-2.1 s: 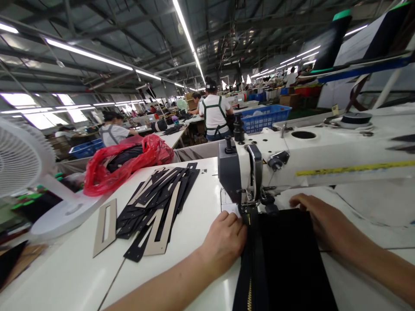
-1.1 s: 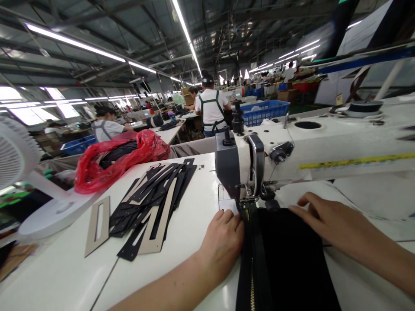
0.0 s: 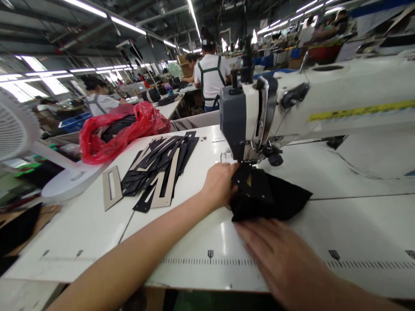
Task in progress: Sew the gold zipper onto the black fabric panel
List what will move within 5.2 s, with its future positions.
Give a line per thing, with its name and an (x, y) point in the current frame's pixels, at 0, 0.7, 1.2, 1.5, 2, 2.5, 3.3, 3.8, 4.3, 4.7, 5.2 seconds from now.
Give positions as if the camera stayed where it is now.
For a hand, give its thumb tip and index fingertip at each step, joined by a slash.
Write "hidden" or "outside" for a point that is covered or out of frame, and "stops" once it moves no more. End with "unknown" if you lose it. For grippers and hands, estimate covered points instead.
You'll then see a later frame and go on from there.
black fabric panel with gold zipper: (265, 195) (274, 187) (272, 199) (275, 199) (273, 203) (287, 212) (279, 211) (277, 212) (285, 224) (284, 223) (280, 219)
left hand: (238, 178)/(238, 175) (242, 173)/(239, 176) (242, 192)/(242, 194) (242, 193)/(242, 196) (243, 196)/(245, 201) (245, 194)/(247, 195) (243, 189)/(244, 192) (246, 185)/(252, 181) (247, 188)/(252, 184) stops
right hand: (255, 246)/(242, 231) (258, 210)/(269, 207) unknown

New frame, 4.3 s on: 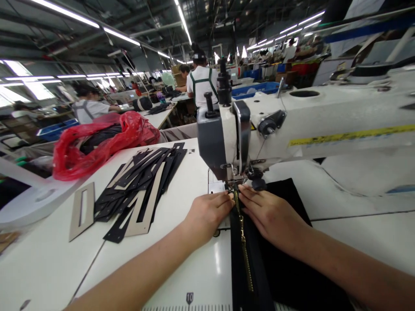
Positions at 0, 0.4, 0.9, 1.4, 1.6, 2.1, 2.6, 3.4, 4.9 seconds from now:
black fabric panel with gold zipper: (272, 252) (271, 251) (267, 247) (265, 244) (263, 241) (268, 234) (271, 230) (271, 219) (267, 211)
left hand: (232, 209)/(238, 204) (232, 209)/(237, 204) (235, 208)/(237, 205) (236, 207)/(239, 207) (236, 206)/(240, 205) (233, 207)/(239, 202) (236, 213)/(239, 211) (238, 225)/(242, 218) (233, 248)/(248, 243)
right hand: (246, 204)/(237, 195) (246, 204)/(238, 195) (249, 204)/(238, 196) (249, 204)/(237, 197) (248, 203)/(237, 197) (248, 200)/(235, 193) (252, 219)/(240, 201) (251, 217)/(248, 224) (278, 250)/(269, 257)

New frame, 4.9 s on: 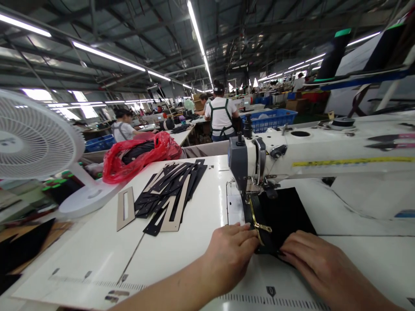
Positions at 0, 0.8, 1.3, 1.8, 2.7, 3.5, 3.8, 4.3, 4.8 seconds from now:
black fabric panel with gold zipper: (279, 218) (283, 228) (281, 219) (277, 209) (271, 215) (277, 210) (277, 206) (273, 200) (274, 200)
left hand: (252, 245)/(265, 243) (255, 248)/(259, 234) (253, 244)/(257, 225) (248, 230)/(254, 214) (248, 232)/(258, 220) (249, 233)/(255, 228) (251, 231)/(257, 227) (250, 215)/(252, 216) (247, 212)/(250, 213)
right hand: (289, 248)/(282, 257) (283, 270)/(259, 263) (276, 255)/(256, 248) (270, 232)/(252, 227) (254, 201)/(260, 205) (270, 236)/(256, 228) (271, 232)/(254, 227) (266, 218)/(251, 215) (266, 209)/(251, 205)

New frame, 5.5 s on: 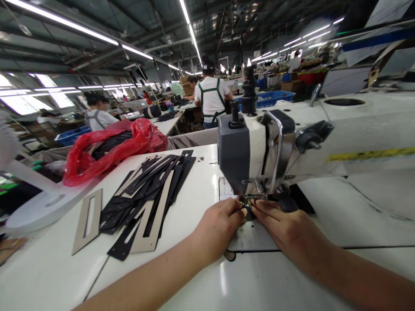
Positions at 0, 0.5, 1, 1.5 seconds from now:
black fabric panel with gold zipper: (279, 199) (277, 196) (275, 197) (302, 205)
right hand: (267, 214)/(251, 211) (265, 210)/(250, 208) (265, 210)/(250, 207) (287, 242)/(274, 219)

